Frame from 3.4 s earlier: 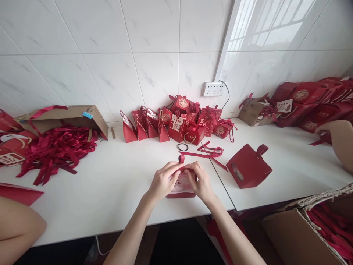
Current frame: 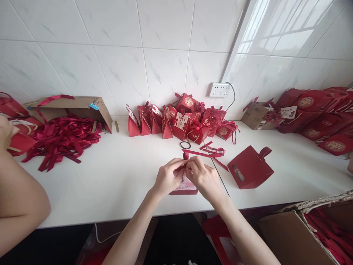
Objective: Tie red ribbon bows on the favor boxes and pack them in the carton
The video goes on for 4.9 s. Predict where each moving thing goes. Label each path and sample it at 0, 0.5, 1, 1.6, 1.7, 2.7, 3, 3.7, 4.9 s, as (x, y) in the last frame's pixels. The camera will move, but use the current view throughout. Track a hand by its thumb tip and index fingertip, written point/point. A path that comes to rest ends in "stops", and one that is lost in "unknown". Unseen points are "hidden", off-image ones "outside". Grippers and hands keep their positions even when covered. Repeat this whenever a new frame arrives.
left hand: (181, 168)/(190, 162) (182, 168)/(190, 160) (182, 170)/(189, 161) (182, 170)/(190, 161) (182, 169)/(190, 162) (183, 168)/(190, 162) (183, 169)/(188, 161) (185, 168)/(184, 171) (187, 158)/(186, 161)
right hand: (190, 166)/(189, 171) (192, 170)/(190, 174) (211, 164)/(205, 163) (193, 169)/(189, 171) stops

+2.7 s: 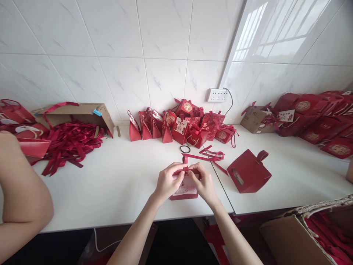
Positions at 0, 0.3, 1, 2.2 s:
left hand: (182, 172)/(189, 165) (182, 172)/(188, 165) (184, 172)/(184, 175) (186, 162)/(185, 165)

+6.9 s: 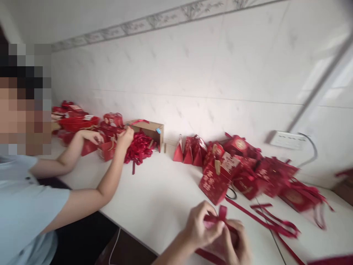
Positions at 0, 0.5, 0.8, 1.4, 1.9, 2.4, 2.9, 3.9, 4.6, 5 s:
red favor box with wedding couple picture: (219, 243) (208, 216) (211, 215) (208, 214) (210, 214) (209, 215) (209, 214) (210, 215) outside outside
left hand: (225, 225)/(219, 220) (208, 193)/(208, 192) (207, 198)/(212, 193) (210, 198)/(215, 194) (210, 197)/(214, 195) (209, 196)/(208, 197) (210, 197)/(208, 194) (209, 196)/(206, 188) (243, 225)/(238, 218) (251, 232)/(247, 223)
right hand: (225, 228)/(223, 227) (215, 198)/(212, 198) (216, 198)/(213, 199) (216, 200)/(213, 199) (216, 199)/(214, 200) (215, 200)/(213, 198) (215, 198)/(212, 198) (215, 198)/(213, 198) (265, 234)/(259, 230) (260, 235)/(265, 236)

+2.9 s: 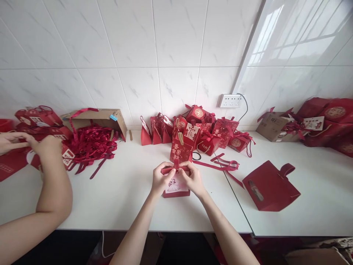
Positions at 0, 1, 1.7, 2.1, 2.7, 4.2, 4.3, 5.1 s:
red favor box with wedding couple picture: (176, 183) (177, 183) (202, 234) (207, 239) (208, 234) (207, 235) (206, 236) (227, 179)
left hand: (175, 169)/(174, 167) (175, 168)/(172, 162) (192, 185)/(190, 180) (198, 187)/(196, 181) (198, 186)/(205, 176) (197, 184)/(202, 171) (198, 186)/(203, 172) (207, 204)/(196, 168)
right hand: (179, 168)/(178, 168) (179, 168)/(179, 169) (208, 183)/(205, 182) (204, 187)/(208, 185) (208, 187)/(211, 185) (211, 186)/(209, 184) (215, 185)/(209, 184) (279, 178)/(289, 175)

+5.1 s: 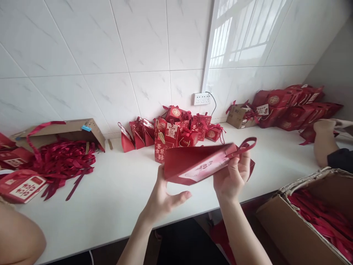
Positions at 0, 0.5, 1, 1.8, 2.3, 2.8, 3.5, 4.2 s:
red favor box with wedding couple picture: (200, 163) (222, 179) (258, 216) outside outside outside outside hidden
left hand: (187, 188)/(175, 161) (207, 210)/(189, 165) (244, 205)/(230, 171) outside/(300, 260) outside/(270, 234) outside/(304, 253) outside outside
right hand: (233, 153)/(239, 149) (241, 173)/(241, 169) (289, 229)/(282, 234) unknown

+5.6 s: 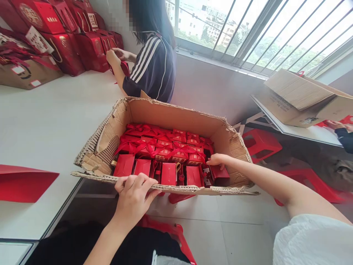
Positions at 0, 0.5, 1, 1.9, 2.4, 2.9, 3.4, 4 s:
red favor box with clear window: (23, 184) (23, 184) (23, 184) outside hidden outside outside outside
left hand: (157, 185)/(156, 185) (158, 186)/(157, 187) (153, 199)/(149, 183) unknown

